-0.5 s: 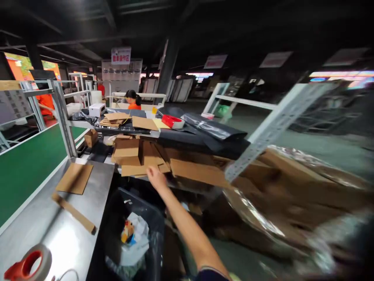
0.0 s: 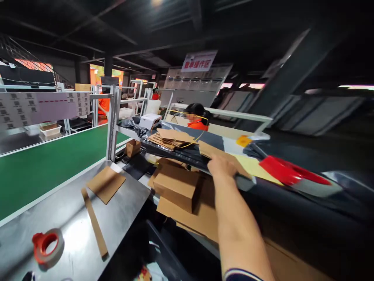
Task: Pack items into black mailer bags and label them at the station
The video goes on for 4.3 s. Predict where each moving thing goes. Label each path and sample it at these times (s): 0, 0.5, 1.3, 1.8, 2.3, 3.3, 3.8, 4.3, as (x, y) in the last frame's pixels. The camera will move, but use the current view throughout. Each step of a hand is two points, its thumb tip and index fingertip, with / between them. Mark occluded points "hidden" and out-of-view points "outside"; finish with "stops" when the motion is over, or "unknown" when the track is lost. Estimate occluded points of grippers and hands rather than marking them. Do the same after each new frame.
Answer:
small brown cardboard box: (225, 158) (182, 206) outside outside outside outside outside outside
orange tape dispenser: (48, 247) (48, 247) (48, 247) (48, 247) (48, 247) (48, 247) outside outside
right hand: (215, 160)/(210, 156) (208, 223)/(211, 223) outside unknown

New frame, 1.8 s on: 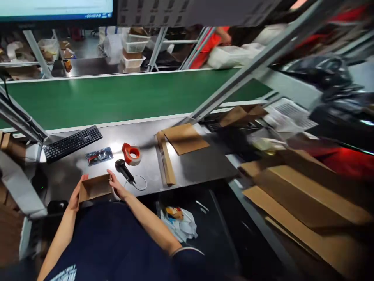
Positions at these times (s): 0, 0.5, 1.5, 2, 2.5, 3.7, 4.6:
small brown cardboard box: (95, 187) (101, 192) (101, 184) (102, 182) (98, 183) (102, 181) (97, 175)
orange tape dispenser: (131, 154) (131, 154) (131, 154) (121, 164) (105, 180) hidden (109, 176)
left hand: (82, 182)/(87, 174) (88, 193)/(92, 187) (92, 183)/(91, 177) (95, 178)/(96, 172) (98, 177)/(100, 171) (96, 177)/(97, 182) (97, 183)/(99, 170)

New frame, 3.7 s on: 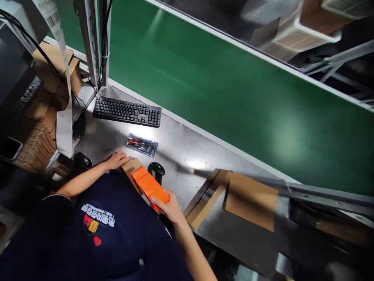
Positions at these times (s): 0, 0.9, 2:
small brown cardboard box: (133, 170) (132, 165) (131, 161)
left hand: (127, 158)/(124, 163) (128, 170)/(135, 157) (127, 169)/(141, 171)

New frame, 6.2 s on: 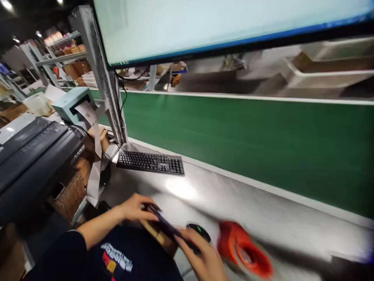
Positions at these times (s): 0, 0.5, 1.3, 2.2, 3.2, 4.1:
item in shiny plastic packet: (169, 227) (156, 217) (167, 226) (168, 227) (160, 228) hidden
left hand: (158, 222)/(158, 210) (156, 221)/(155, 215) (166, 224)/(166, 217) (152, 235)/(166, 222) (150, 234)/(164, 216) (148, 219)/(155, 214)
right hand: (173, 233)/(170, 229) (170, 232)/(162, 225) (173, 243)/(174, 240) (174, 234)/(177, 220) (165, 236)/(164, 230) (172, 248)/(180, 233)

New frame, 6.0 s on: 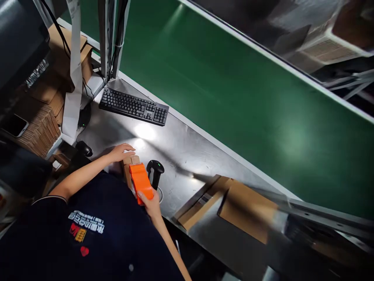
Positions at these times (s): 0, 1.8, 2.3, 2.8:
orange tape dispenser: (141, 182) (141, 174) (138, 173) (142, 191)
left hand: (135, 154)/(136, 154) (128, 153)/(128, 154) (131, 156)/(137, 153) (127, 163)/(135, 154)
right hand: (137, 189)/(139, 190) (137, 176)/(141, 183) (136, 175)/(138, 180) (138, 197)/(140, 201)

